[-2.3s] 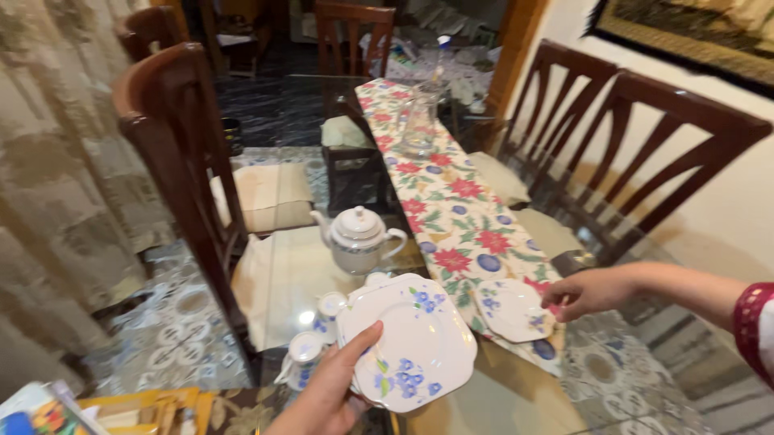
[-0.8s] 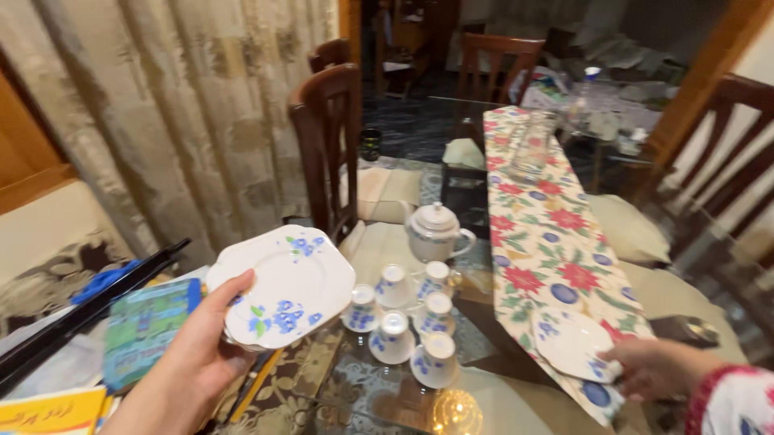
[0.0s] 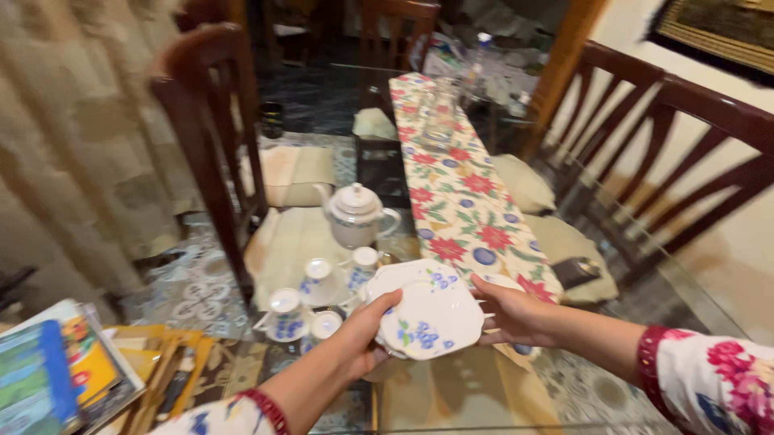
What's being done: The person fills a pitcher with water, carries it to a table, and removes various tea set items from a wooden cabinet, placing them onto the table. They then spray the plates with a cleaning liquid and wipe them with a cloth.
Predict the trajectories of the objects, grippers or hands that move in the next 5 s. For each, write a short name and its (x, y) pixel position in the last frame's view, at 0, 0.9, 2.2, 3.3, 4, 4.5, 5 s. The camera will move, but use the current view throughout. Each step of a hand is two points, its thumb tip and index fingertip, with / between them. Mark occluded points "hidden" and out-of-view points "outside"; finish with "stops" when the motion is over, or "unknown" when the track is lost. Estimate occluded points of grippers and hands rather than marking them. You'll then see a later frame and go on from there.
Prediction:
stack of white plates with blue flowers: (423, 309) (502, 311) (466, 279) stops
left hand: (394, 294)/(406, 297) (485, 301)/(460, 283) outside outside outside outside (524, 119)/(515, 123)
right hand: (481, 281)/(465, 300) (520, 310)/(523, 318) outside outside outside outside (633, 58)/(620, 56)

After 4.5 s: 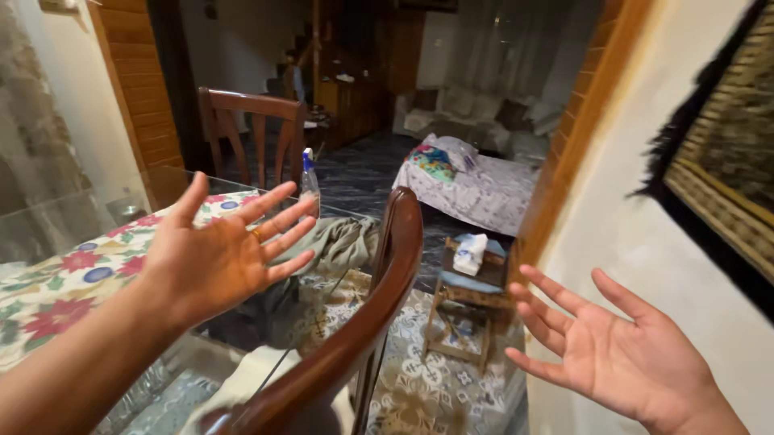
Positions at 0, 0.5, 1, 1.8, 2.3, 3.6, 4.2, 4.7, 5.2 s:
grey-green cloth: (333, 244) (333, 244) (338, 219) (286, 152) (418, 193) outside hidden hidden outside
glass cleaner spray bottle: (310, 181) (310, 181) (310, 181) (323, 155) (303, 101) (129, 387) outside outside outside
left hand: (199, 159)/(305, 176) (339, 203)/(338, 208) (366, 193)/(340, 183) (354, 115)/(334, 84) (443, 122)/(451, 103) (416, 293)/(481, 316) unknown
right hand: (592, 263)/(520, 264) (487, 146)/(475, 144) (386, 140)/(376, 146) (317, 145)/(310, 147) (367, 42)/(363, 48) (272, 138)/(281, 181) unknown

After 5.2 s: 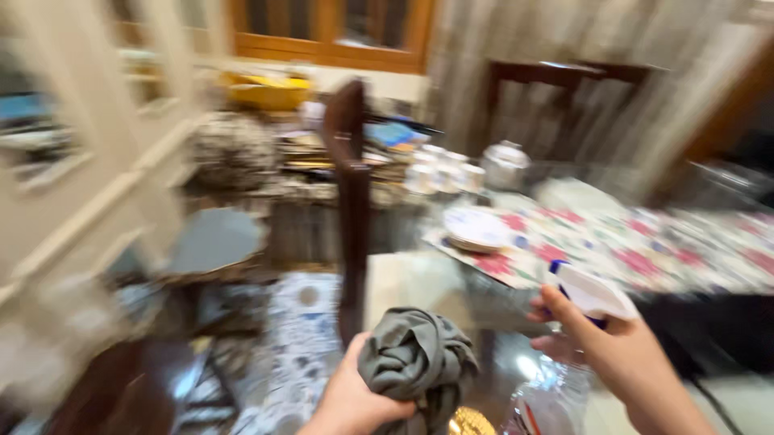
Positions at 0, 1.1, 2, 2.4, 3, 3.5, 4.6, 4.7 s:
stack of white plates with blue flowers: (475, 228) (491, 221) (509, 259) (522, 299) (529, 293) (517, 293) stops
white plate with blue flowers: hidden hidden hidden hidden (553, 275) (544, 265) (426, 247) (424, 251)
grey-green cloth: (417, 366) (471, 343) (471, 343) (471, 343) (471, 343) (471, 343) (461, 354) (486, 356)
glass cleaner spray bottle: (562, 369) (673, 318) (684, 331) (675, 344) (619, 328) (634, 323) (654, 315) (654, 315)
left hand: (419, 403)/(395, 333) (499, 213)/(490, 224) (516, 256)/(510, 262) (530, 289)/(520, 298) (543, 275)/(518, 260) (529, 257)/(518, 247) (398, 232)/(422, 232) (394, 230)/(423, 231)
right hand: (548, 283)/(540, 295) (686, 205)/(678, 215) (706, 220)/(697, 233) (686, 252)/(682, 275) (641, 268)/(643, 285) (654, 263)/(649, 269) (496, 317)/(515, 309) (514, 312)/(529, 312)

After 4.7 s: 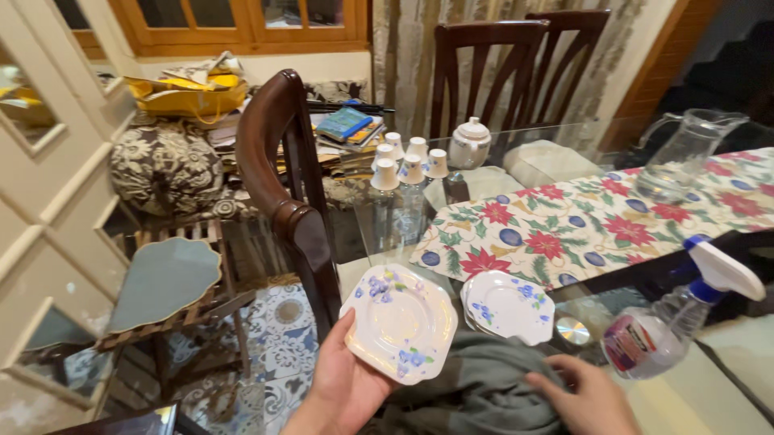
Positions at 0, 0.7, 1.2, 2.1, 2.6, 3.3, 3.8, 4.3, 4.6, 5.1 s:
white plate with blue flowers: (398, 323) (476, 347) (493, 338) (465, 229) (474, 234) (464, 248) stops
white plate with blue flowers: (509, 306) (509, 306) (509, 306) (509, 306) (509, 306) (513, 303) (510, 313) (504, 340) (512, 335) (520, 335)
grey-green cloth: (484, 387) (515, 336) (511, 320) (556, 390) (562, 398) (563, 398) (567, 391) (522, 364) (536, 371) (532, 375)
left hand: (352, 310)/(393, 299) (449, 315)/(485, 313) (480, 311)/(498, 317) (441, 222)/(432, 224) (455, 237)/(439, 236) (522, 295)/(490, 275) (515, 309)/(506, 295) (533, 312)/(542, 315) (525, 306)/(542, 308) (554, 305)/(554, 314)
right hand: (522, 379)/(539, 369) (505, 334)/(515, 305) (516, 323)/(524, 304) (594, 405)/(606, 392) (582, 393)/(592, 381) (586, 389)/(597, 377) (611, 410)/(615, 374) (582, 347)/(578, 301) (587, 366)/(583, 327) (604, 352)/(601, 325)

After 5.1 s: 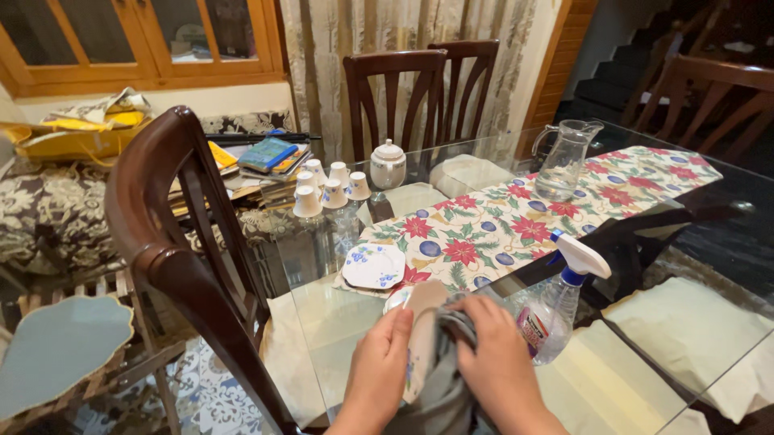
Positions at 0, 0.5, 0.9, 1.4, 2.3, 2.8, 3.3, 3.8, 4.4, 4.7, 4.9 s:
white plate with blue flowers: (421, 338) (422, 340) (417, 335) (419, 328) (425, 344) (413, 341) (368, 259) (375, 258) stops
grey-green cloth: (447, 375) (451, 374) (450, 366) (450, 354) (466, 342) (434, 325) (470, 346) (469, 329) (463, 331) (472, 337) (477, 344)
left hand: (402, 306)/(414, 314) (396, 307)/(406, 313) (390, 303)/(399, 307) (390, 298)/(399, 301) (393, 296)/(400, 306) (407, 300)/(410, 305) (338, 243)/(348, 244) (352, 236)/(352, 240) (365, 242)/(356, 237) (394, 270)/(381, 265) (417, 292)/(392, 278)
right hand: (458, 341)/(452, 317) (457, 358)/(444, 331) (449, 366)/(433, 340) (453, 380)/(429, 350) (463, 344)/(449, 322) (435, 298)/(431, 282) (488, 347)/(496, 332) (483, 340)/(486, 323) (483, 341)/(482, 320) (493, 348)/(494, 324) (502, 355)/(505, 332)

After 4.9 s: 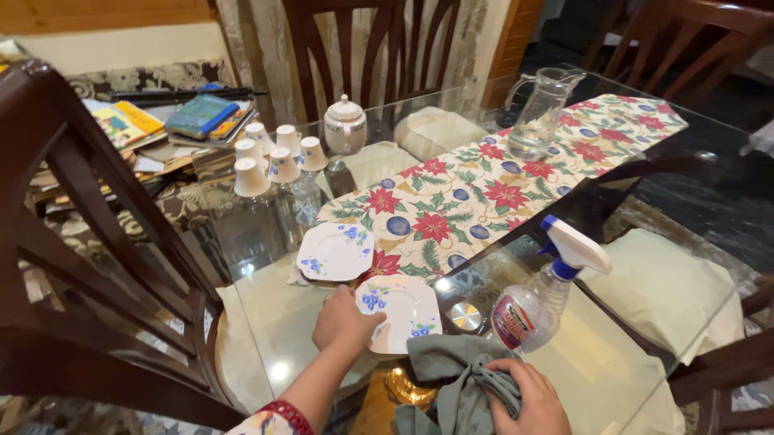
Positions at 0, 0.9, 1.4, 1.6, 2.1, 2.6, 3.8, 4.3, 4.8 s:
white plate with blue flowers: (398, 313) (397, 337) (387, 410) (386, 425) (395, 387) (392, 399) (342, 246) (344, 248) (336, 254)
grey-green cloth: (460, 381) (488, 417) outside outside outside outside (467, 371) (470, 372) (468, 381)
left hand: (383, 319)/(350, 300) (376, 350)/(346, 331) (361, 424)/(349, 387) outside/(384, 398) (381, 426)/(376, 380) (339, 411)/(336, 374) (318, 242)/(315, 236) (321, 243)/(312, 237) (356, 307)/(339, 310)
right hand: (490, 394)/(493, 365) outside/(529, 406) outside/(465, 433) outside outside (487, 426)/(488, 397) (479, 397)/(469, 364) (478, 397)/(470, 365) (478, 404)/(471, 370)

